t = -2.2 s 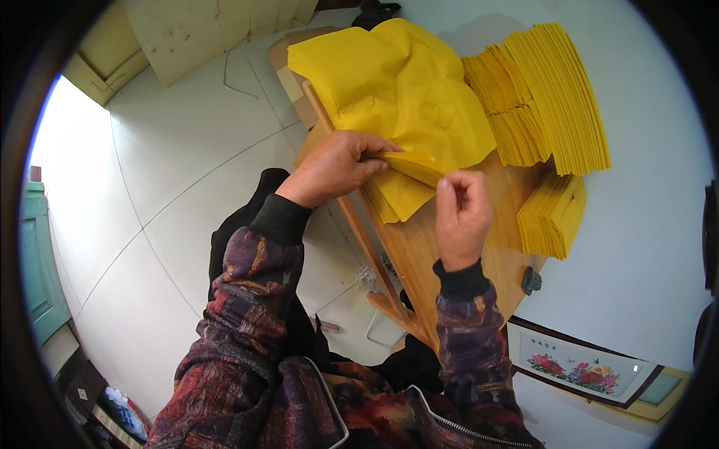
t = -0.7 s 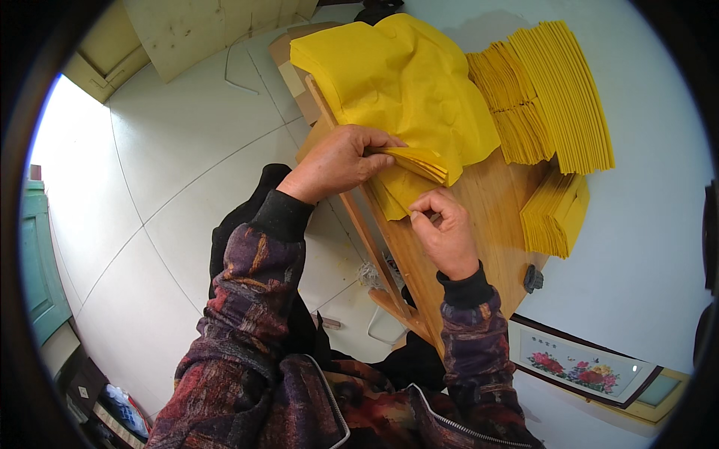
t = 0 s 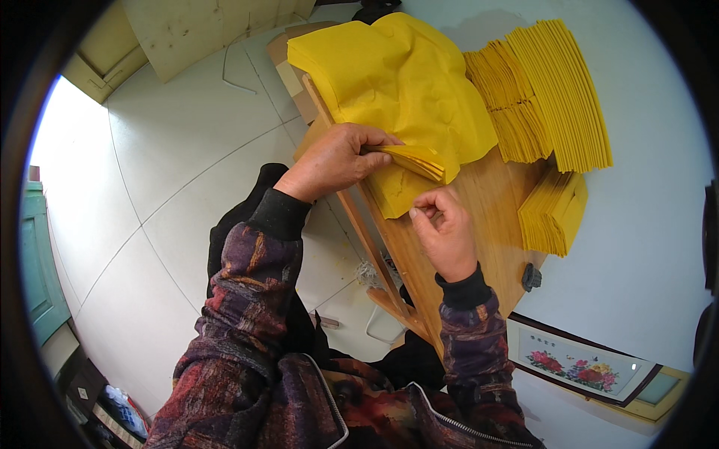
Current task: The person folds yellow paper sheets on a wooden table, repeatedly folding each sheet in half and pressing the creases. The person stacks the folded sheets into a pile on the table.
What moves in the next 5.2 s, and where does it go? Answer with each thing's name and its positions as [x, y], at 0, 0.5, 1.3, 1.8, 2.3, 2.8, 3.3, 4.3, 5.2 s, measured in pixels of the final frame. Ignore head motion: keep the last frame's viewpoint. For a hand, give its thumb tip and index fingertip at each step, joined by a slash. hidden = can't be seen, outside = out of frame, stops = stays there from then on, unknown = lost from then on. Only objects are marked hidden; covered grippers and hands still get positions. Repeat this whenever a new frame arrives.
bunch of wrinkled yellow paper sheets: [399, 93] [399, 93] [398, 93] [400, 93] [400, 92] [399, 94] [399, 94] [412, 87] [442, 130]
left hand: [383, 159]/[395, 148] [384, 159]/[394, 149] [385, 159]/[392, 147] [386, 157]/[394, 147] [387, 156]/[393, 146] [387, 156]/[394, 148] [388, 159]/[394, 149] [391, 144]/[392, 137] [391, 160]/[407, 128]
right hand: [415, 212]/[418, 205] [415, 204]/[416, 196] [413, 202]/[417, 199] [402, 209]/[407, 204] [414, 202]/[418, 201] [400, 215]/[415, 201] [424, 194]/[430, 192] [428, 163]/[432, 152] [470, 238]/[475, 235]

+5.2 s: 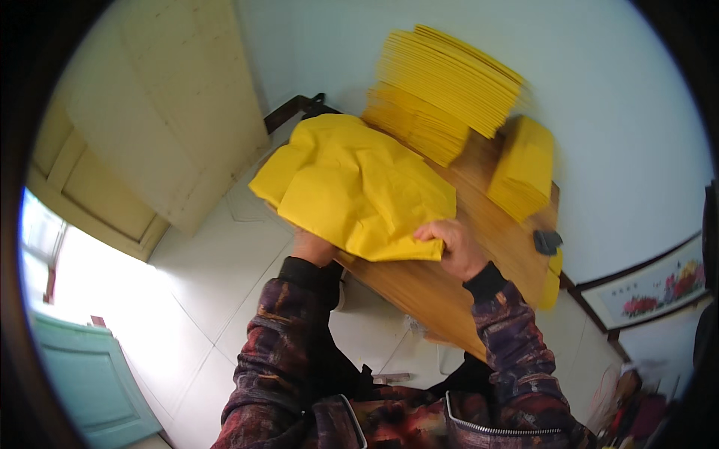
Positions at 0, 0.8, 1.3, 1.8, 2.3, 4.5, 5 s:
bunch of wrinkled yellow paper sheets: [359, 185] [470, 271] [469, 274] [464, 262] [462, 265] [457, 272] [463, 278]
left hand: [347, 225]/[344, 198] [448, 303]/[463, 279] [453, 306]/[464, 280] [449, 265]/[454, 241] [451, 271]/[451, 245] [441, 237]/[442, 211] [443, 240]/[440, 214]
right hand: [428, 245]/[426, 240] [484, 329]/[480, 326] [518, 322]/[514, 315] [467, 247]/[474, 239] [465, 269]/[487, 257] [478, 254]/[502, 244] [501, 267]/[522, 257]

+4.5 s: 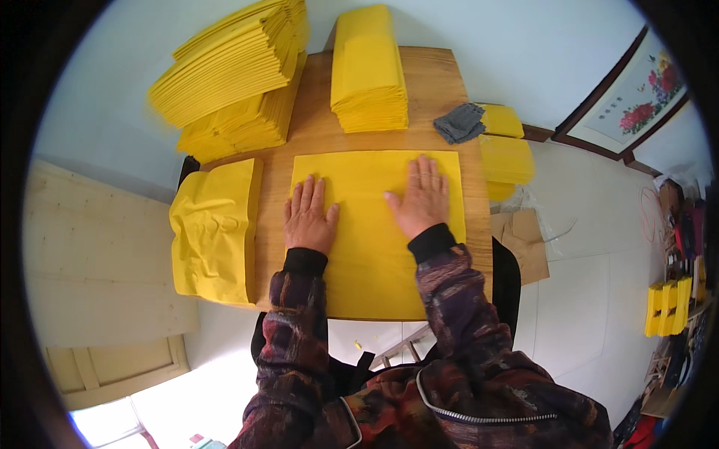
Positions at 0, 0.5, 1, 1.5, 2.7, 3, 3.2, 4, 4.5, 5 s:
left hand: [334, 207]/[318, 181] [338, 209]/[319, 185] [336, 208]/[316, 185] [335, 205]/[316, 184] [333, 263]/[312, 231] [359, 210]/[350, 179] [360, 203]/[348, 174] [375, 320]/[377, 286] [354, 307]/[359, 298] [378, 300]/[365, 282]
right hand: [386, 193]/[411, 162] [425, 188]/[446, 157] [396, 236]/[416, 196] [372, 259]/[386, 215] [432, 264]/[444, 224] [379, 205]/[379, 173] [377, 200]/[385, 164] [426, 308]/[421, 282] [416, 303]/[413, 297] [420, 279]/[417, 277]

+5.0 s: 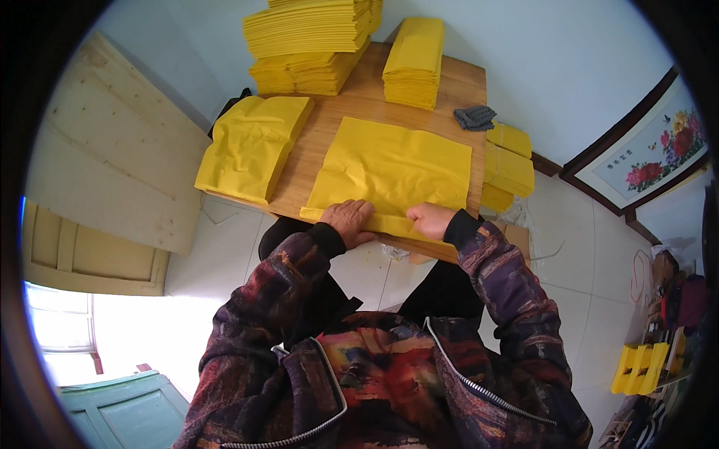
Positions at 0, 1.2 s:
right hand: [414, 226]/[412, 227] [456, 236]/[462, 238]

